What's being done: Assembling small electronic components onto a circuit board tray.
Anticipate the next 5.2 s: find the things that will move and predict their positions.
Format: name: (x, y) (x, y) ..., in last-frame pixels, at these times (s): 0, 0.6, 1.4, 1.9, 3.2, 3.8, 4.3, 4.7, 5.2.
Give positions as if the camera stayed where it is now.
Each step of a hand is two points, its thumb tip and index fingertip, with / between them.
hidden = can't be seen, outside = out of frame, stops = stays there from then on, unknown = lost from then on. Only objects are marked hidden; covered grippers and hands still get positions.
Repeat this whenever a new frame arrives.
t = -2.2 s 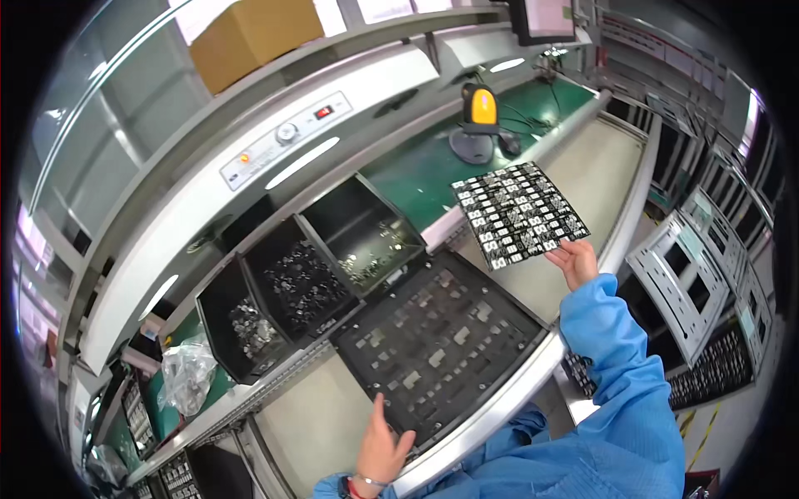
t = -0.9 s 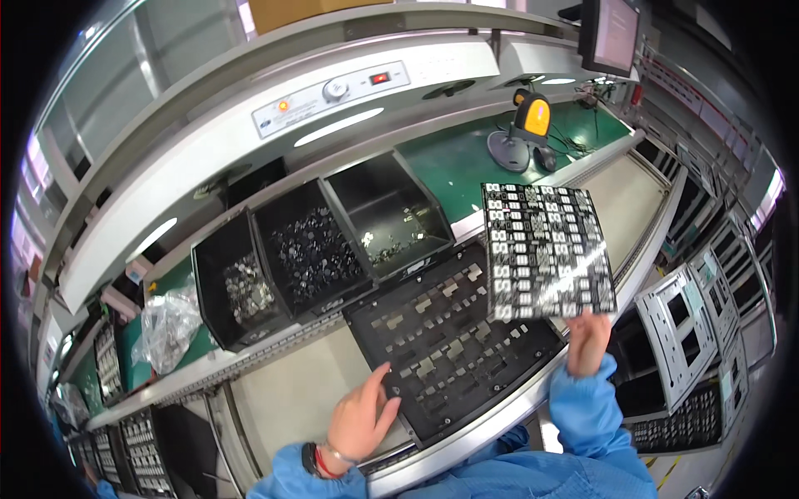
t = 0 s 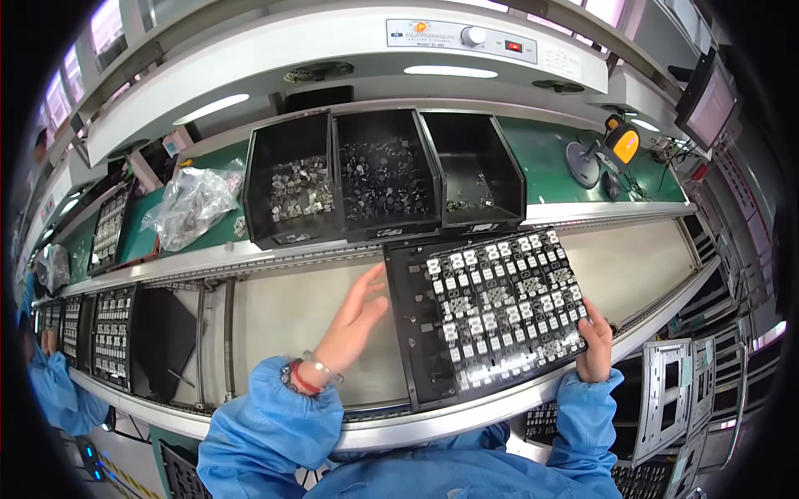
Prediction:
black and white circuit board panel: (509, 307) (477, 311) (459, 316) (462, 314) (441, 323) (439, 322) (519, 346) stops
black carrier tray: (481, 317) (471, 318) (458, 320) (461, 318) (447, 320) (442, 318) (517, 346) stops
clear labelled plastic component bag: hidden hidden hidden hidden outside outside outside (482, 228) (472, 279)
left hand: (383, 299)/(394, 277) (424, 387)/(435, 357) (426, 393)/(421, 364) (386, 272)/(384, 252) outside outside outside (474, 167)/(473, 159) (447, 284)/(442, 281)
right hand: (579, 322)/(576, 298) (543, 334)/(548, 304) (513, 378)/(509, 356) (543, 360)/(542, 346) (444, 253)/(452, 256) (436, 253)/(440, 253) (598, 160)/(598, 139) (529, 205)/(541, 161) (519, 255)/(516, 247)

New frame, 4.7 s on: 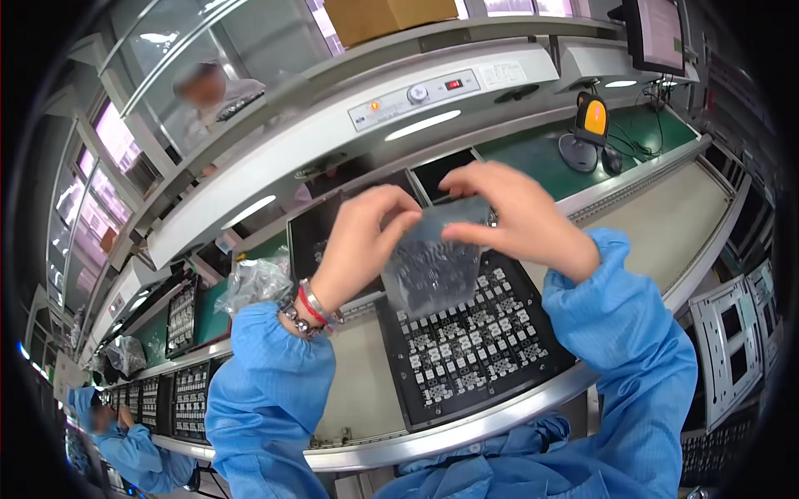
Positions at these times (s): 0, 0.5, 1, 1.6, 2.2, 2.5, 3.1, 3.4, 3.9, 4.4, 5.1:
clear labelled plastic component bag: (433, 259) (449, 299) (474, 311) (457, 300) (464, 313) (466, 322) (455, 343) (469, 348) (484, 350) (473, 354) (471, 373)
left hand: (412, 218)/(411, 213) (430, 307)/(428, 306) (435, 306)/(435, 300) (443, 306)/(449, 290) (437, 314)/(442, 301) (444, 315)/(445, 312) (451, 326)/(459, 325) (460, 341)/(456, 344) (483, 352)/(477, 358) (466, 355)/(457, 360) (464, 374)/(468, 370)
right hand: (455, 232)/(456, 194) (477, 269)/(475, 264) (472, 310)/(475, 303) (455, 281)/(441, 278) (456, 296)/(458, 296) (456, 313)/(468, 301) (463, 332)/(476, 330) (471, 339)/(481, 336) (487, 336)/(495, 333) (475, 329)/(480, 325) (473, 369)/(483, 363)

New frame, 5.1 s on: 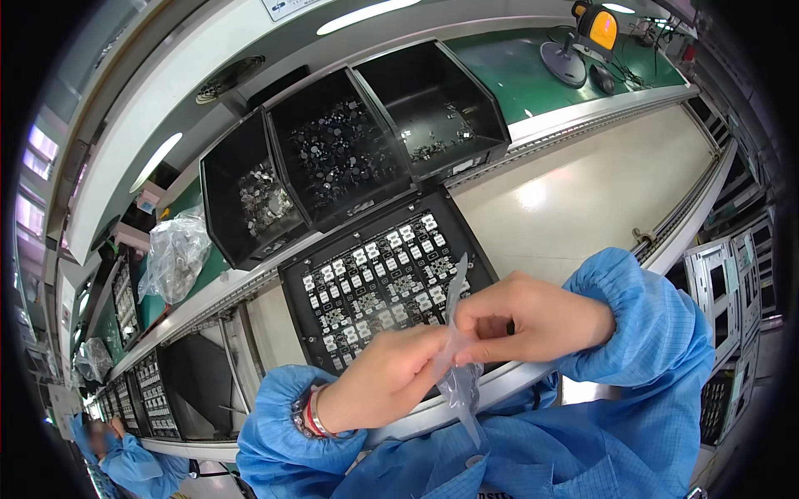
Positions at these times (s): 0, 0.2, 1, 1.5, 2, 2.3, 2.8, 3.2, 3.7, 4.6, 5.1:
clear labelled plastic component bag: (459, 362) (470, 360) (471, 379) (448, 348) (451, 369) (458, 380) (426, 357) (401, 195) (416, 141) (435, 120) (432, 96)
left hand: (450, 364)/(455, 355) (457, 401)/(463, 388) (459, 416)/(444, 413) (446, 392)/(441, 372) (423, 406)/(436, 403) (415, 419)/(427, 416) (380, 413)/(392, 349) (423, 251)/(346, 170) (401, 173)/(355, 114) (433, 152)/(399, 111) (377, 117)/(371, 85)
right hand: (465, 360)/(476, 348) (485, 388)/(494, 381) (496, 374)/(511, 364) (474, 346)/(477, 320) (495, 363)/(484, 348) (500, 374)/(493, 361) (459, 321)/(456, 311) (418, 125)/(416, 164) (505, 150)/(515, 96) (460, 170)/(463, 157) (453, 104)/(450, 80)

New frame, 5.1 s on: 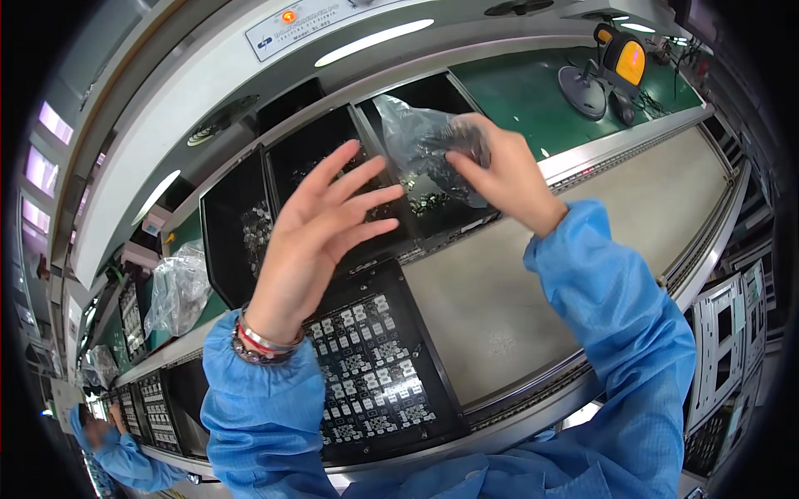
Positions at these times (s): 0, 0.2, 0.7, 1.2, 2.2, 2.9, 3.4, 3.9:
clear labelled plastic component bag: (432, 150) (437, 146) (420, 123) (425, 78) (422, 72) (431, 92) (423, 87) (423, 116)
left hand: (359, 204)/(358, 149) (306, 241)/(307, 178) (312, 249)/(308, 200) (400, 121)/(335, 77) (412, 137)/(387, 102) (393, 128)/(389, 110) (404, 136)/(404, 102) (396, 123)/(400, 109)
right hand: (455, 160)/(453, 130) (448, 124)/(447, 108) (422, 95)/(419, 87) (427, 63)/(422, 49) (474, 78)/(470, 58) (469, 114)/(473, 66) (457, 111)/(454, 100) (448, 88)/(447, 79)

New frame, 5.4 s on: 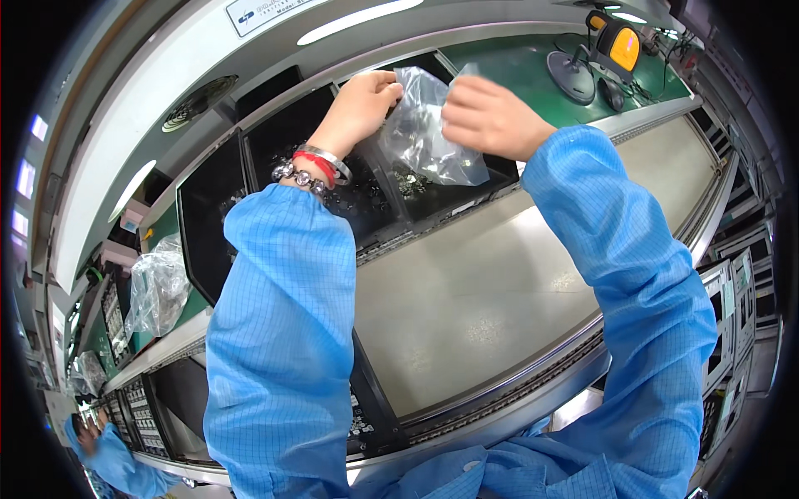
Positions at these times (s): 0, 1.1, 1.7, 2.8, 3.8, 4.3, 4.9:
clear labelled plastic component bag: (432, 130) (430, 109) (422, 96) (434, 116) (440, 100) (444, 100) (438, 75)
left hand: (400, 87)/(394, 79) (411, 156)/(402, 113) (397, 133)/(381, 122) (390, 96)/(373, 69) (377, 82)/(368, 76) (387, 79)/(376, 58) (405, 107)/(370, 60)
right hand: (467, 134)/(460, 127) (458, 78)/(448, 78) (454, 67)/(448, 65) (466, 125)/(459, 117) (498, 60)/(486, 36) (471, 95)/(468, 65) (472, 98)/(471, 28)

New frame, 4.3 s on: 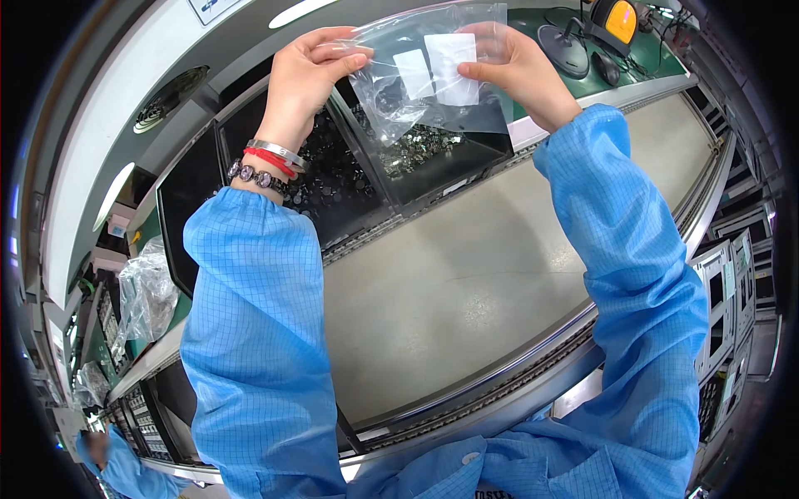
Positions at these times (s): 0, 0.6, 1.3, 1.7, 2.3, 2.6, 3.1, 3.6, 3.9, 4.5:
black and white circuit board panel: (333, 418) (333, 418) (333, 418) (333, 418) (256, 393) (256, 384) (239, 392) stops
black carrier tray: (346, 434) (346, 434) (346, 434) (346, 434) (264, 395) (260, 386) (243, 393) stops
clear labelled plastic component bag: (431, 75) (422, 48) (409, 64) (416, 88) (434, 67) (369, 70) (188, 204) (178, 203) (190, 208) (194, 212)
left hand: (367, 56)/(356, 34) (388, 83)/(349, 37) (340, 80)/(290, 53) (164, 332)/(146, 296) (208, 414)/(201, 412) (206, 413)/(198, 403) (169, 390)/(168, 379) (159, 222)/(153, 198) (178, 233)/(171, 200) (181, 234)/(183, 221)
right hand: (460, 68)/(456, 37) (461, 71)/outside (478, 43)/(477, 41) (458, 53)/(462, 58) (472, 56)/(464, 48) (410, 53)/(407, 46) (205, 206)/(208, 178) (201, 222)/(205, 190) (199, 219)/(208, 180) (196, 229)/(218, 167)

